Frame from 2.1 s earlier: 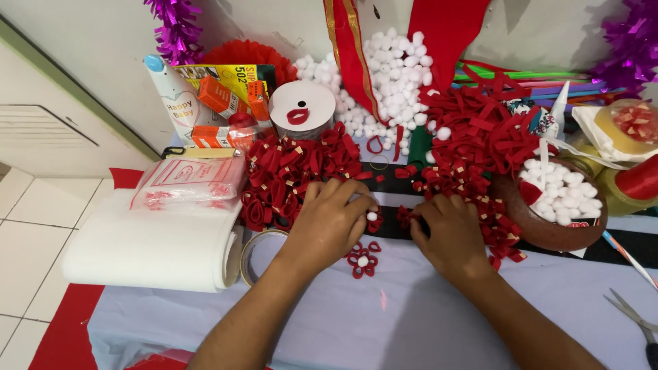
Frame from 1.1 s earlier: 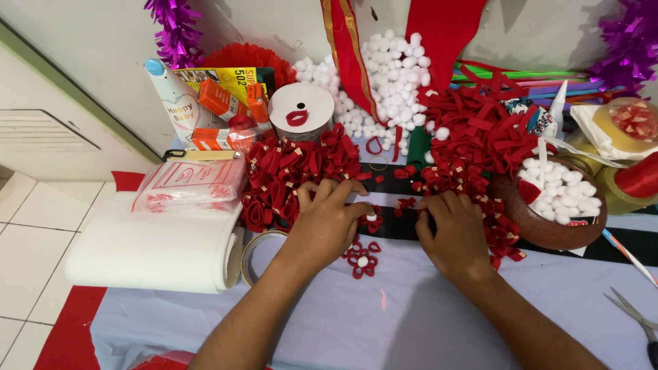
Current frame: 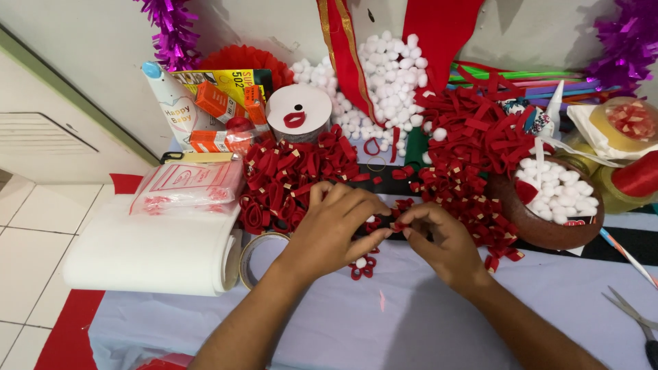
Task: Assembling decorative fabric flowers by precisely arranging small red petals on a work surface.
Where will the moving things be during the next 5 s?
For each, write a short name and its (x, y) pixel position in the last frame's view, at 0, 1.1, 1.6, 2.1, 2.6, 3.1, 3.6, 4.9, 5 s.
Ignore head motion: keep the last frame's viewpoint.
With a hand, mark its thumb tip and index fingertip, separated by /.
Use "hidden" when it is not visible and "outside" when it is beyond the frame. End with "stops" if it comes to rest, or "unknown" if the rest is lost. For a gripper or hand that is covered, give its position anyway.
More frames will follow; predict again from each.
small red fabric loop petal: (397, 226) hidden (384, 250) stops
left hand: (389, 231)/(386, 213) (375, 225)/(371, 223) (358, 212)/(367, 206) (357, 212)/(366, 208) (357, 212)/(366, 208) (357, 211)/(366, 206) (357, 204)/(360, 197) (359, 217)/(368, 217) (360, 217)/(369, 216)
right hand: (406, 232)/(402, 221) (398, 238)/(393, 241) (388, 256)/(387, 253) (383, 253)/(383, 251) (383, 254)/(382, 249) (429, 213)/(427, 208) (404, 223)/(405, 211) (413, 210)/(407, 200) (415, 212)/(409, 203)

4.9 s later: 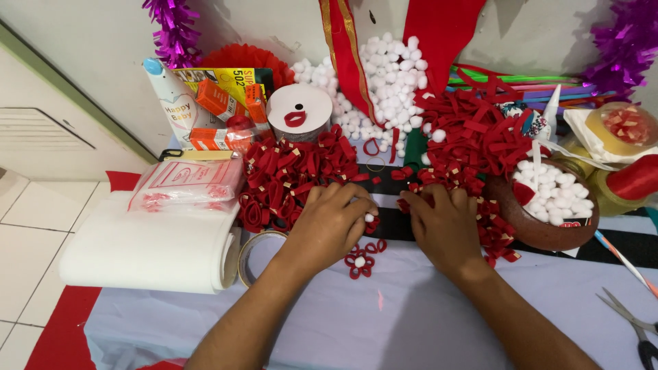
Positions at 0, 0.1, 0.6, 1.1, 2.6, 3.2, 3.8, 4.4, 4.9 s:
right hand: (412, 210)/(407, 200) (414, 213)/(409, 204) (421, 205)/(421, 202) (435, 205)/(437, 208) (444, 194)/(444, 192) (424, 214)/(424, 200) (424, 219)/(406, 208) (412, 227)/(409, 223) (425, 224)/(414, 207)

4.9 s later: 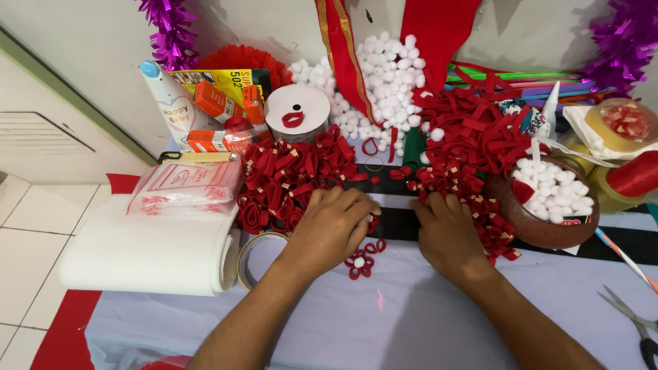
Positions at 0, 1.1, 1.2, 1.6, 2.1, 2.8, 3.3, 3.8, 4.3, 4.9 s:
small red fabric loop petal: hidden hidden hidden hidden (389, 235) (394, 236) (391, 228) (390, 226) (389, 258) (384, 256)
left hand: (367, 219)/(374, 214) (367, 219)/(371, 214) (368, 219)/(372, 214) (370, 219)/(374, 214) (383, 241)/(382, 228) (382, 233)/(379, 231) (385, 224)/(375, 226) (386, 226)/(376, 225) (369, 220)/(369, 220) (361, 236)/(364, 246)
right hand: (424, 223)/(413, 207) (421, 208)/(415, 193) (422, 209)/(419, 198) (426, 201)/(423, 197) (395, 232)/(389, 230) (406, 232)/(399, 230) (400, 231)/(396, 225) (396, 231)/(390, 226) (396, 260)/(399, 262) (390, 261)/(392, 261)

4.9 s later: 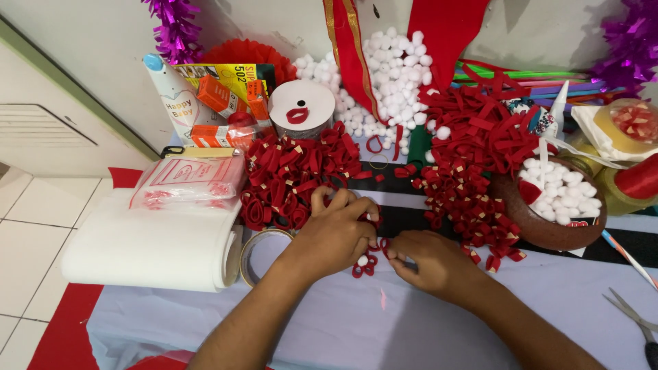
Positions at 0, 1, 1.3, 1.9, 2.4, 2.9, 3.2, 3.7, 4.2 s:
left hand: (364, 234)/(367, 243) (367, 220)/(376, 219) (369, 219)/(378, 218) (398, 239)/(392, 219) (396, 239)/(390, 228) (386, 227)/(381, 219) stops
right hand: (393, 260)/(394, 260) (433, 208)/(434, 206) (422, 219)/(430, 213) (408, 225)/(397, 221) (400, 229)/(393, 223) (470, 199)/(460, 197) (441, 208)/(437, 198) (458, 200)/(453, 189) (456, 200)/(450, 186)

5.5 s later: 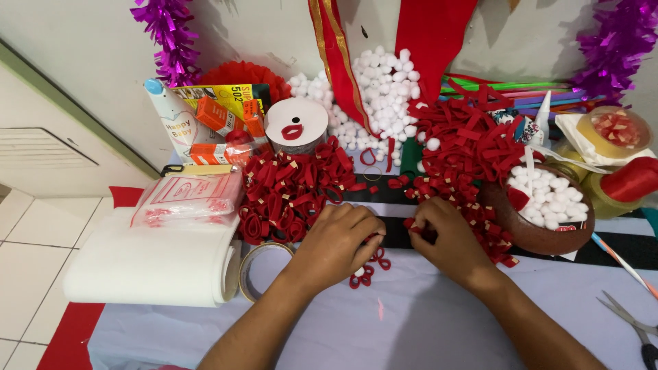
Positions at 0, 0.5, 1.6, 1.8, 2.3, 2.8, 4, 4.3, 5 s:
small red fabric loop petal: hidden (430, 217) (399, 231) (393, 237) (383, 255) (381, 255) hidden hidden (386, 262)
left hand: (381, 238)/(379, 234) (382, 239)/(379, 234) (383, 238)/(381, 231) (385, 240)/(381, 231) (373, 229)/(376, 223) (371, 231)/(375, 228) (383, 248)/(361, 251) stops
right hand: (413, 232)/(420, 230) (426, 219)/(441, 221) (403, 238)/(401, 223) (399, 245)/(392, 231) (386, 268)/(381, 264) (387, 278)/(384, 279) (386, 273)/(377, 269) (383, 267)/(379, 265) (396, 246)/(392, 247)

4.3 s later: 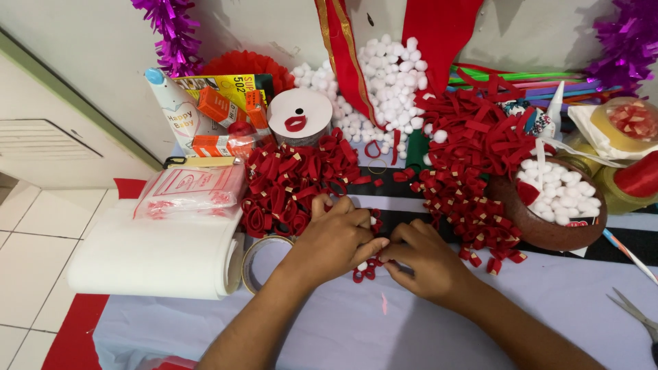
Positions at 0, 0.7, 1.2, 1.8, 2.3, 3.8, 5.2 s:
small red fabric loop petal: hidden hidden hidden hidden (407, 233) (403, 243) (387, 249)
left hand: (387, 244)/(362, 246) (381, 237)/(364, 243) (379, 239)/(364, 245) (377, 236)/(361, 243) (378, 238)/(361, 243) (375, 226)/(371, 223) (382, 242)/(369, 242)
right hand: (387, 261)/(383, 260) (400, 241)/(396, 242) (393, 246)/(387, 240) (395, 251)/(398, 255) (411, 232)/(405, 229) (409, 240)/(404, 238) (392, 256)/(392, 259)

